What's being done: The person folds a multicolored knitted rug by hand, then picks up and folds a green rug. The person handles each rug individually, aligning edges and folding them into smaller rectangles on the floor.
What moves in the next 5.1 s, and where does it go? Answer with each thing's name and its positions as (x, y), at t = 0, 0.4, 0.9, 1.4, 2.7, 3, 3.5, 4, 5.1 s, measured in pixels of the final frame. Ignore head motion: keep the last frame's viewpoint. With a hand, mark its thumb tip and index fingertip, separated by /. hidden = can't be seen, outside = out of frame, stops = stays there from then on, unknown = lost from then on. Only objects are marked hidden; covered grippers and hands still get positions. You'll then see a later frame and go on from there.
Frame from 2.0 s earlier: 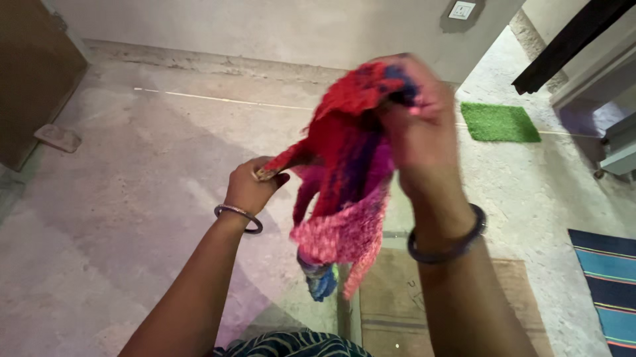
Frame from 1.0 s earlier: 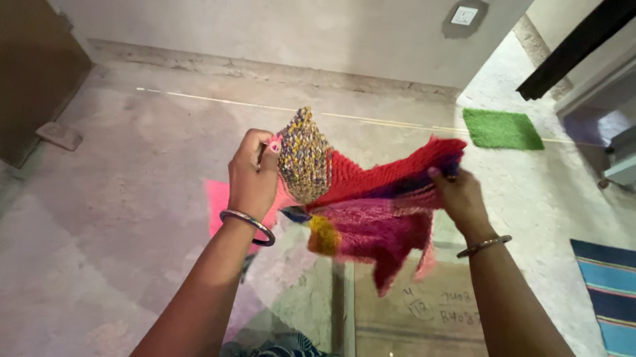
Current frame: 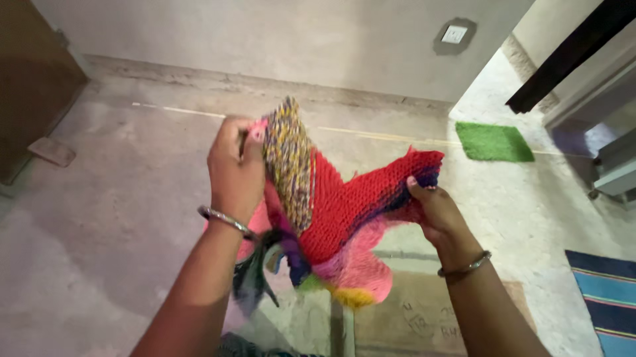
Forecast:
multicolored star-shaped knitted rug: (320, 218) (282, 169) (233, 119) (251, 149) (219, 107) (252, 122) (260, 133) (278, 145) (233, 127)
left hand: (255, 133)/(254, 132) (184, 70)/(186, 71) (146, 28)/(146, 33) (204, 62)/(204, 60) (231, 117)/(233, 93) (240, 142)/(245, 124) (224, 100)/(224, 92) (214, 117)/(213, 109) (169, 79)/(166, 72)
right hand: (410, 173)/(400, 172) (395, 127)/(392, 129) (352, 85)/(356, 83) (356, 121)/(360, 122) (209, 23)/(215, 6) (230, 12)/outside (334, 50)/(336, 44) (376, 87)/(382, 75) (337, 73)/(343, 64)

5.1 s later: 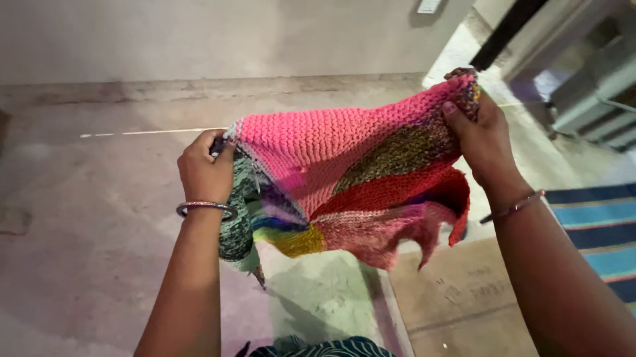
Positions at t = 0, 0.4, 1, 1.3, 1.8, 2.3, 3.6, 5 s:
multicolored star-shaped knitted rug: (333, 188) (312, 177) (302, 121) (286, 68) (324, 55) (423, 41) (550, 48) (558, 27)
left hand: (233, 143)/(226, 134) (228, 146)/(220, 141) (236, 118)/(227, 123) (214, 57)/(207, 62) (270, 11)/(265, 13) outside (535, 0)/(529, 0) (515, 11)/(509, 10)
right hand: (454, 114)/(453, 100) (395, 124)/(395, 127) (356, 79)/(358, 82) (353, 33)/(352, 29) (401, 27)/(405, 32) (502, 25)/(502, 33) (623, 56)/(619, 65) (589, 18)/(584, 20)

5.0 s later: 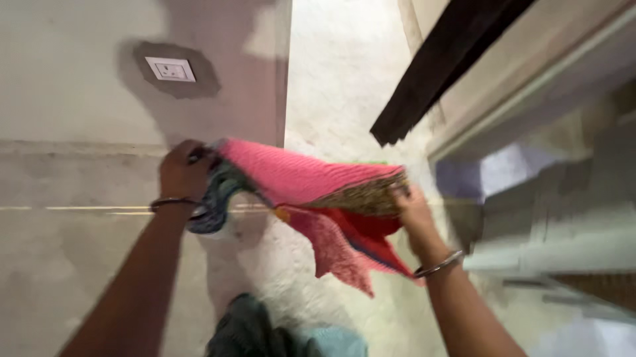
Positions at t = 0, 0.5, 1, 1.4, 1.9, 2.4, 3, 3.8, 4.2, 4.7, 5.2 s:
multicolored star-shaped knitted rug: (313, 200) (229, 177) (261, 255) (266, 263) (258, 267) (260, 264) (260, 263) (281, 266) (291, 271) (298, 261) (299, 264)
green artificial grass mat: (376, 164) (376, 164) (376, 164) (376, 164) (352, 185) (354, 186) (385, 261) (367, 286) stops
left hand: (207, 153)/(200, 149) (138, 166)/(132, 162) (224, 265)/(217, 265) (295, 275)/(290, 244) (314, 276)/(300, 261) (303, 276)/(304, 263) (309, 276)/(306, 266) (306, 268)/(305, 258) (280, 277)/(277, 268) (300, 262)/(294, 257) (297, 265)/(293, 252)
right hand: (392, 186)/(392, 183) (332, 154)/(328, 155) (306, 239)/(307, 235) (299, 254)/(297, 248) (325, 232)/(325, 224) (338, 228)/(336, 227) (374, 269)/(375, 254) (327, 255)/(327, 249) (329, 263)/(331, 261) (350, 253)/(351, 244) (343, 257)/(343, 255)

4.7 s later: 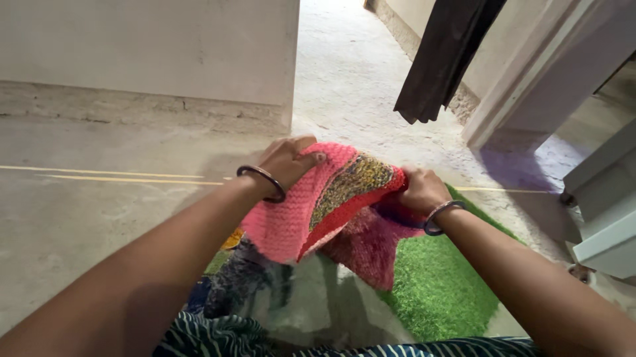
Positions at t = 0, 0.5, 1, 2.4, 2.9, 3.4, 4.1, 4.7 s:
multicolored star-shaped knitted rug: (313, 218) (315, 222) (316, 181) (393, 83) (348, 205) (341, 217) stops
green artificial grass mat: (445, 270) (445, 270) (445, 270) (445, 270) (445, 270) (445, 270) (474, 269) (470, 201)
left hand: (323, 155)/(310, 156) (319, 115)/(312, 109) (263, 130)/(254, 109) (319, 24)/(321, 20) (292, 250)/(287, 241) (365, 289)/(375, 253) (387, 304)/(406, 284) (330, 285)/(335, 253)
right hand: (403, 191)/(403, 181) (389, 214)/(388, 215) (484, 100)/(472, 82) (570, 73)/(557, 59) (433, 241)/(426, 241) (446, 267)/(449, 264) (466, 305)/(477, 319) (510, 170)/(517, 159)

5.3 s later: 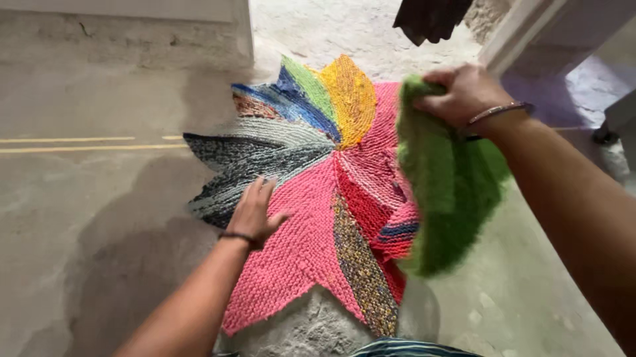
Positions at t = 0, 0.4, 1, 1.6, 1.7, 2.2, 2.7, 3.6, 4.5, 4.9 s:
multicolored star-shaped knitted rug: (323, 178) (323, 178) (340, 183) (344, 191) (344, 191) (344, 187) (343, 202) (396, 221) stops
green artificial grass mat: (447, 174) (292, 121) (323, 129) (360, 145) (357, 147) (345, 140) (363, 145) (440, 153) (326, 148) (363, 99)
left hand: (295, 214)/(277, 171) (335, 143)/(298, 101) (335, 154)/(330, 115) (357, 177)/(355, 138) (348, 181)/(350, 140) (337, 173)/(338, 132) (347, 183)/(356, 146) (393, 184)/(399, 140) (335, 117)/(339, 84) (303, 52)/(319, 19)
right hand: (418, 104)/(424, 77) (318, 104)/(310, 97) (402, 220)/(421, 212) (388, 221)/(405, 202) (393, 232)/(412, 209) (466, 242)/(473, 239) (448, 239)/(485, 230) (443, 114)/(429, 133) (417, 92)/(411, 66) (414, 59)/(413, 52)

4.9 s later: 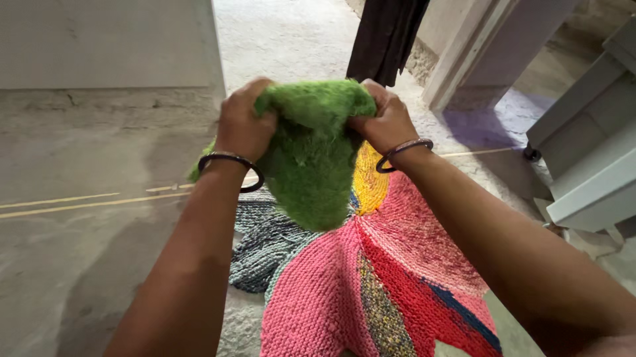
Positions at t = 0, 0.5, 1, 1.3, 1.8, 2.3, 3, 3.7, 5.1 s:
green artificial grass mat: (310, 149) (323, 158) (307, 166) (341, 155) (321, 223) (329, 212) (352, 235) (332, 228) (320, 222)
left hand: (267, 115)/(276, 91) (300, 128)/(297, 106) (329, 137)/(304, 68) (288, 162)/(277, 100) (267, 140)/(267, 125) (229, 167)/(240, 133) (307, 158)/(304, 142) (298, 153)/(289, 148) (219, 164)/(235, 150)
right hand: (352, 113)/(352, 107) (370, 138)/(381, 84) (376, 77)/(370, 69) (414, 31)/(393, 36) (394, 171)/(377, 138) (406, 121)/(405, 133) (336, 187)/(324, 124) (359, 166)/(358, 127) (472, 131)/(463, 107)

